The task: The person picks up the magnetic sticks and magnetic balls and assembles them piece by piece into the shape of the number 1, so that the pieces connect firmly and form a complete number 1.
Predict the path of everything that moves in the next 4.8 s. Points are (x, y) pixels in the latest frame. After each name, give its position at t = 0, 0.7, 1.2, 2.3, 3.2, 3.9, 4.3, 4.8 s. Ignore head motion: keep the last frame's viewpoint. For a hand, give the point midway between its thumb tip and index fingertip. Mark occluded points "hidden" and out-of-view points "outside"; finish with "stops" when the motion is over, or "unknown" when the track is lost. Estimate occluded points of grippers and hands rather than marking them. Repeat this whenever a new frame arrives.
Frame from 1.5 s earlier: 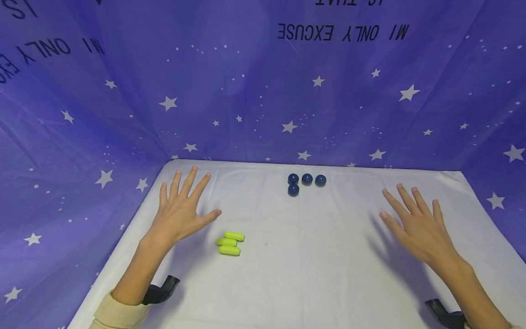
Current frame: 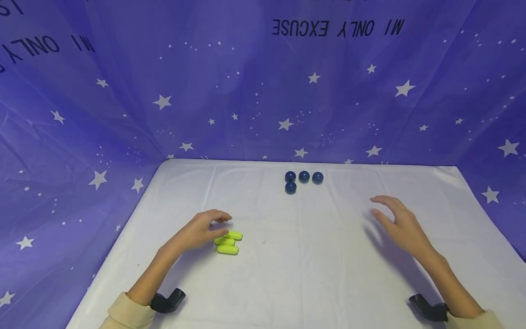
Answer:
yellow-green magnetic stick: (233, 236) (233, 235) (234, 235) (234, 234) (235, 234) (240, 227) (251, 220) (264, 219)
left hand: (227, 226) (232, 235) (232, 235) (233, 234) (234, 234) (240, 229) (251, 222) (264, 219)
right hand: (372, 206) (356, 203) (345, 197) (326, 183) (320, 176) stops

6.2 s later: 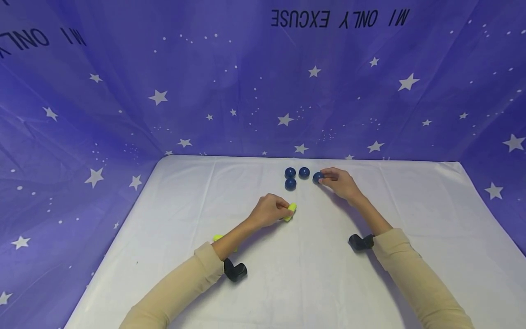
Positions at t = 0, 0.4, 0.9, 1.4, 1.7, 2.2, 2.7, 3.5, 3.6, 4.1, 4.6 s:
yellow-green magnetic stick: (290, 212) (294, 210) (298, 207) (301, 205) (303, 205) (306, 204) (307, 202) (309, 202) (309, 203) (314, 201) (328, 197)
dark blue magnetic ball: (318, 177) (318, 178) (317, 180) (317, 182) (316, 184) (314, 186) (313, 187) (313, 189) (312, 189) (316, 187) (327, 184)
left hand: (291, 212) (295, 210) (299, 207) (302, 204) (303, 204) (307, 203) (308, 202) (310, 202) (311, 201) (306, 196) (290, 184)
right hand: (320, 177) (320, 178) (319, 179) (318, 181) (317, 183) (316, 185) (314, 187) (312, 188) (312, 188) (317, 186) (327, 182)

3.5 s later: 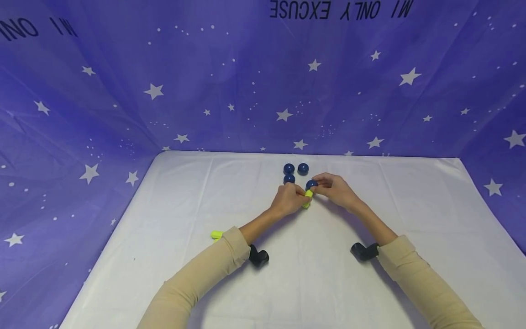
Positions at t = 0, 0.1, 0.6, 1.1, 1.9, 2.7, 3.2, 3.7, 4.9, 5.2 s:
yellow-green magnetic stick: (307, 199) (308, 199) (313, 198) (327, 194) stops
dark blue magnetic ball: (311, 186) (311, 186) (315, 184) (326, 181) stops
dark blue magnetic ball: (289, 179) (289, 179) (289, 179) (289, 180) (289, 180) (305, 189) (325, 205) (331, 207) stops
left hand: (309, 198) (309, 198) (305, 193) (289, 180) (289, 179) (305, 190) (326, 206) (330, 209) stops
right hand: (311, 185) (311, 185) (316, 183) (326, 179) (327, 179) (327, 179) (327, 179) (327, 179) (332, 180) (335, 188)

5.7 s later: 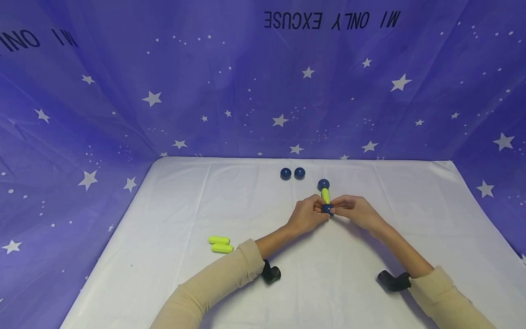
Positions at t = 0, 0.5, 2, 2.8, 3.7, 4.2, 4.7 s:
yellow-green magnetic stick: (219, 240) (219, 240) (219, 240) (223, 237) (234, 226) (253, 221) (275, 221)
left hand: (327, 212) (326, 210) (218, 235) (220, 236) (231, 228) (250, 224) (274, 224)

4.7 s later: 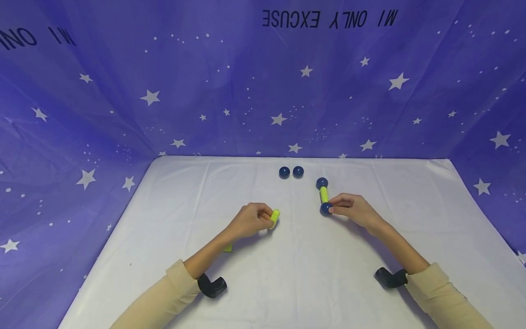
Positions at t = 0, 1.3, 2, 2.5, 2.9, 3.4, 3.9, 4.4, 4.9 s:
yellow-green magnetic stick: (274, 219) (312, 224) (325, 227) (330, 227) stops
left hand: (272, 223) (312, 224) (326, 227) (331, 227) (332, 227) (331, 226) (331, 225) (330, 224) (308, 199)

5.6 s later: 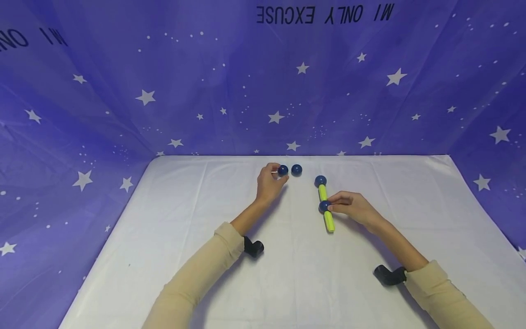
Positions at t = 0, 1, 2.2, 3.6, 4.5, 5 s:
dark blue magnetic ball: (283, 170) (282, 170) (305, 201) (331, 237) stops
left hand: (283, 172) (282, 169) (305, 202) (331, 241) stops

